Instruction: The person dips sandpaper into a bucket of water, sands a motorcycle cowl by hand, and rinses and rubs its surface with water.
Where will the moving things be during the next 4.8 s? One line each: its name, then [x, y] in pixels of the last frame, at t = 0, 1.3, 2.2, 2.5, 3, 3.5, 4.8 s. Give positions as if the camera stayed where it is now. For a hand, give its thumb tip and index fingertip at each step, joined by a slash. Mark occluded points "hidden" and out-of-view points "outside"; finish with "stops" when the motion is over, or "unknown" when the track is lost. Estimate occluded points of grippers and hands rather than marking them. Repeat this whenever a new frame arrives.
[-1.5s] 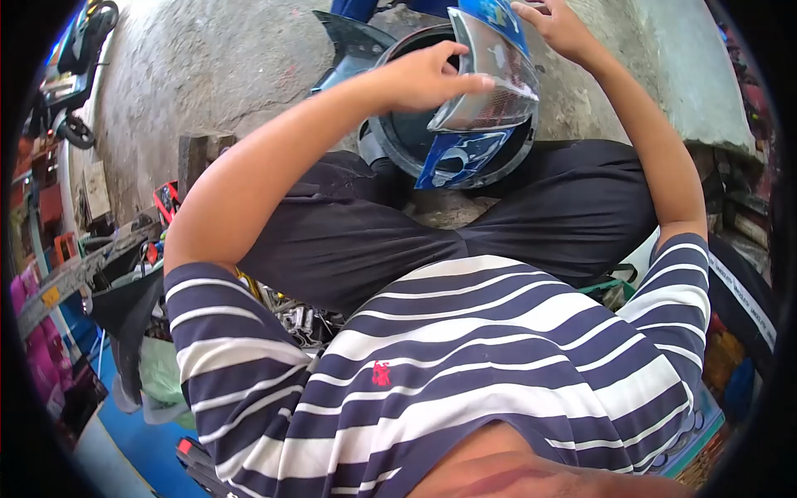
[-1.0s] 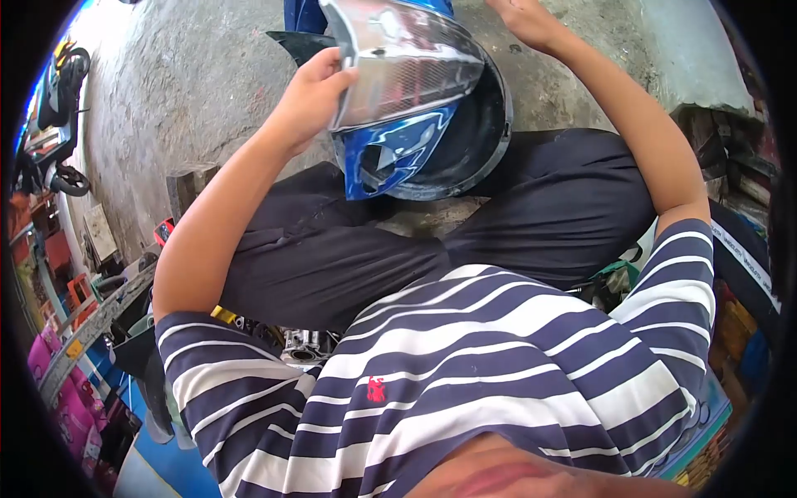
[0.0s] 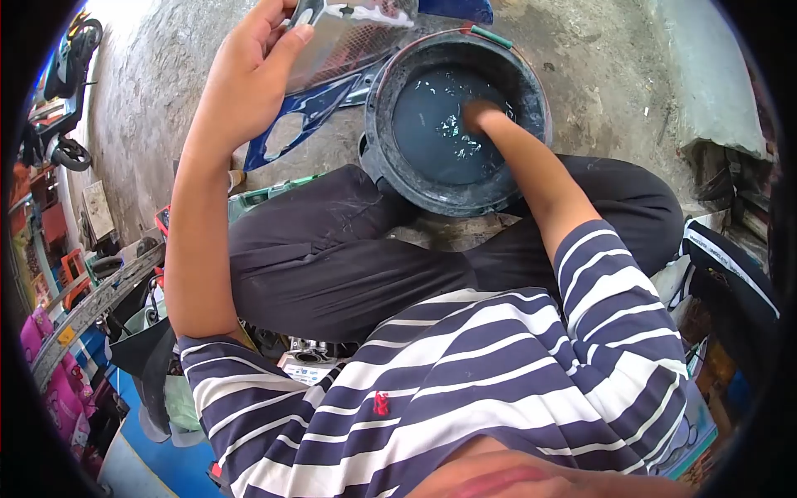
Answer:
blue and silver motorcycle cowl: [339, 52] [363, 78] [369, 77] [405, 87] [463, 135] [475, 151] [472, 189]
small reddish-brown sandpaper piece: hidden [451, 105] [458, 81] [517, 54] [503, 73] [497, 90] [500, 113]
left hand: [301, 29]/[310, 5] [320, 55]/[330, 27] [316, 59]/[332, 38] [364, 68]/[375, 50] [452, 134]/[455, 112] [454, 177]/[467, 125] [443, 183]/[470, 145]
right hand: [472, 123]/[467, 115] [462, 98]/[456, 91] [473, 69]/[466, 64] [533, 42]/[525, 37] [502, 76]/[501, 67] [490, 98]/[490, 88] [513, 126]/[502, 114]

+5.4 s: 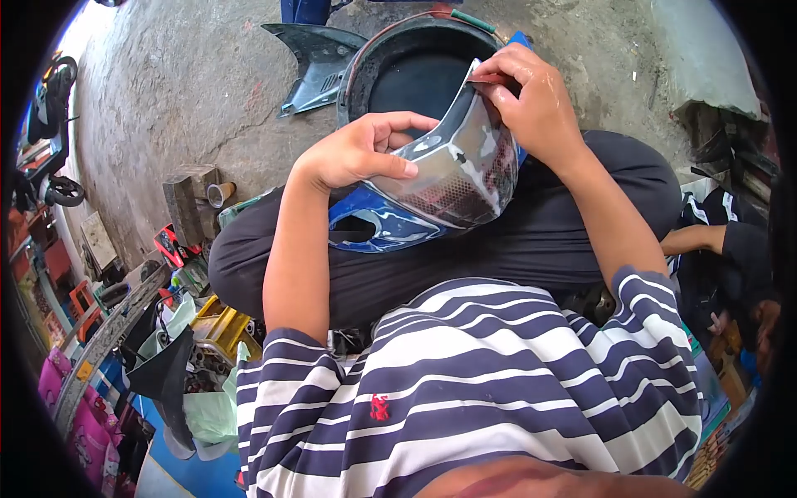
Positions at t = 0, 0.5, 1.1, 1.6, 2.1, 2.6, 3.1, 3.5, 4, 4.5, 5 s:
small reddish-brown sandpaper piece: [486, 78] [458, 107] [446, 115] [463, 80] [483, 49] [479, 54] [434, 133] [441, 99] [425, 123] [462, 83] [440, 95]
left hand: [413, 177]/[439, 132] [415, 173]/[436, 128] [409, 166]/[415, 158] [415, 168]/[419, 157] [420, 172]/[426, 161] [420, 167]/[426, 155] [404, 178]/[406, 165] [398, 167]/[398, 158] [399, 175]/[396, 170] [427, 190]/[429, 171] [425, 188]/[429, 173]
right hand: [495, 85]/[479, 75] [476, 105]/[460, 100] [464, 105]/[450, 99] [477, 90]/[469, 84] [482, 57]/[485, 56] [474, 61]/[478, 63] [443, 128]/[439, 124] [450, 103]/[451, 103] [434, 128]/[428, 115] [464, 89]/[460, 73] [433, 106]/[446, 92]

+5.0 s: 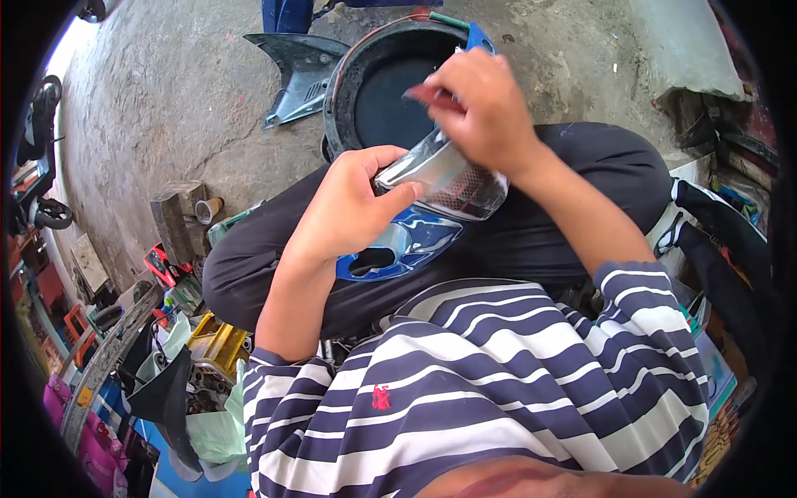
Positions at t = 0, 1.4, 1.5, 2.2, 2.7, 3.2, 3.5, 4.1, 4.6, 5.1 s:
blue and silver motorcycle cowl: [453, 178] [385, 136] [368, 109] [399, 114] [406, 126] [420, 87] [414, 95] [458, 101] [429, 94] [422, 115]
small reddish-brown sandpaper piece: [431, 97] [514, 54] [496, 62] hidden hidden hidden hidden hidden hidden hidden
left hand: [421, 191]/[422, 176] [308, 194]/[301, 155] [280, 180]/[274, 139] [314, 135]/[324, 110] [326, 118]/[336, 105] [341, 87]/[340, 63] [358, 92]/[355, 65] [379, 130]/[376, 71] [327, 94]/[323, 63] [343, 73]/[332, 50]
right hand: [423, 108]/[436, 94] [515, 23]/[518, 26] [491, 44]/[499, 34] [486, 8]/outside [482, 25]/[480, 30] outside outside/[496, 3] outside outside/[477, 19] outside/[492, 20]

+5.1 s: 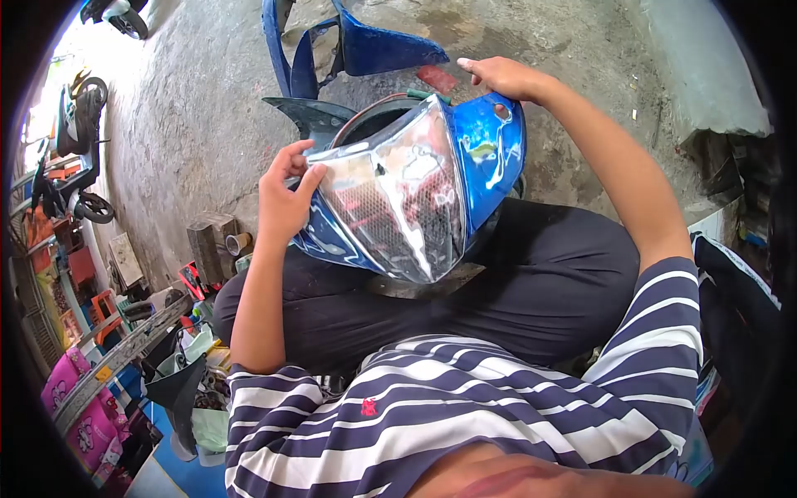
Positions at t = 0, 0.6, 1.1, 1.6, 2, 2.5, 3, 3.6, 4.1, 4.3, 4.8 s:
blue and silver motorcycle cowl: [396, 199] [386, 170] [388, 171] [388, 171] [384, 159] [407, 190] [411, 218] [412, 185] [423, 184] [426, 175] [436, 180]
red sandpaper sheet with pale side: [437, 78] [437, 78] [435, 73] [434, 73] [456, 49] [454, 52] [397, 202] [360, 205] [344, 212] [347, 217] [358, 208]
left hand: [319, 169]/[311, 145] [324, 173]/[318, 142] [299, 158]/[292, 135] [306, 156]/[294, 129] [315, 174]/[304, 154] [351, 217]/[312, 179] [360, 220]/[354, 219] [349, 210]/[358, 201] [366, 230]/[368, 233] [366, 231]/[378, 229] [374, 239]/[388, 231]
right hand: [456, 63]/[479, 86] [452, 79]/[456, 75] [442, 91]/[451, 77] [445, 87]/[448, 77] [472, 56]/[470, 46] [483, 60]/[444, 23] [421, 163]/[397, 135] [415, 201]/[383, 185] [402, 213]/[371, 197] [405, 226]/[375, 213] [413, 222]/[379, 204]

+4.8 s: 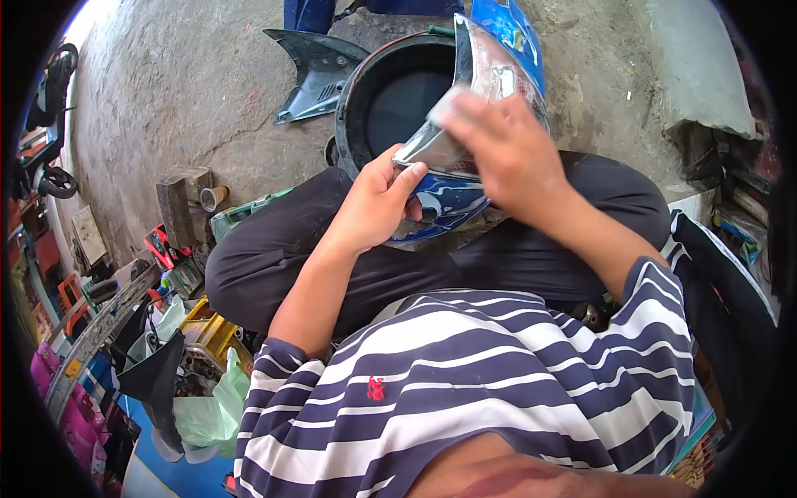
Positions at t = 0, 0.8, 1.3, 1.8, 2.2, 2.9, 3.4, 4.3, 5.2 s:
red sandpaper sheet with pale side: [451, 107] [456, 116] [460, 112] [477, 90] [451, 127] [462, 108] [468, 96] [448, 129] [454, 119]
left hand: [423, 164]/[432, 159] [421, 165]/[428, 144] [422, 166]/[429, 146] [419, 165]/[426, 147] [422, 166]/[429, 148] [419, 167]/[426, 144] stops
right hand: [479, 144]/[447, 118] [477, 156]/[448, 129] [484, 155]/[454, 122] [494, 136]/[465, 104] [487, 146]/[457, 116] [490, 145]/[463, 112] [495, 139]/[465, 111] [484, 161]/[446, 138] [495, 142]/[466, 113]

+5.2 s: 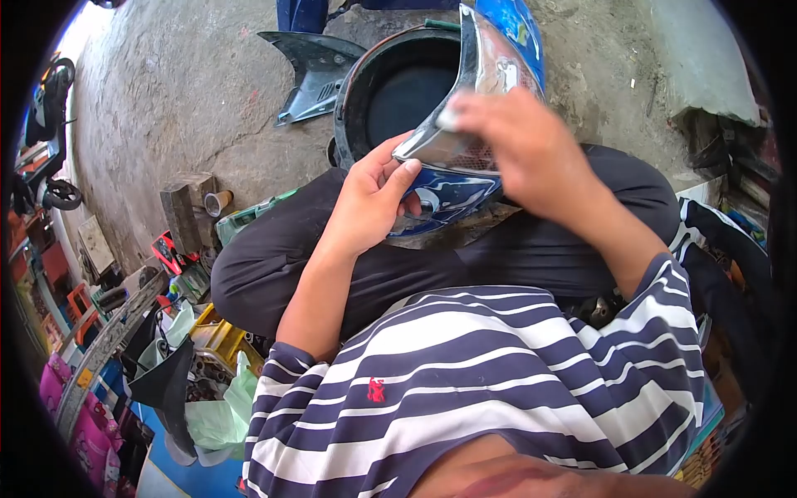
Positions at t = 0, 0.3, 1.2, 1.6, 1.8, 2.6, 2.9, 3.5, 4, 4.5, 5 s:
blue and silver motorcycle cowl: [481, 107] [476, 116] [474, 118] [485, 108] [481, 109] [474, 115] [473, 114] [476, 108] [468, 115] [471, 112] [474, 123]
red sandpaper sheet with pale side: [453, 116] [473, 84] [472, 90] [446, 131] [453, 122] [468, 96] [469, 92] [458, 115] [476, 98] [465, 102] [442, 119]
right hand: [498, 138]/[466, 109] [501, 132]/[469, 102] [508, 117]/[483, 94] [495, 141]/[465, 126] [495, 146]/[465, 129] [505, 127]/[473, 111] [500, 123]/[473, 96] [489, 144]/[456, 114] [483, 132]/[459, 83] [481, 161]/[453, 101] [476, 130]/[458, 110]

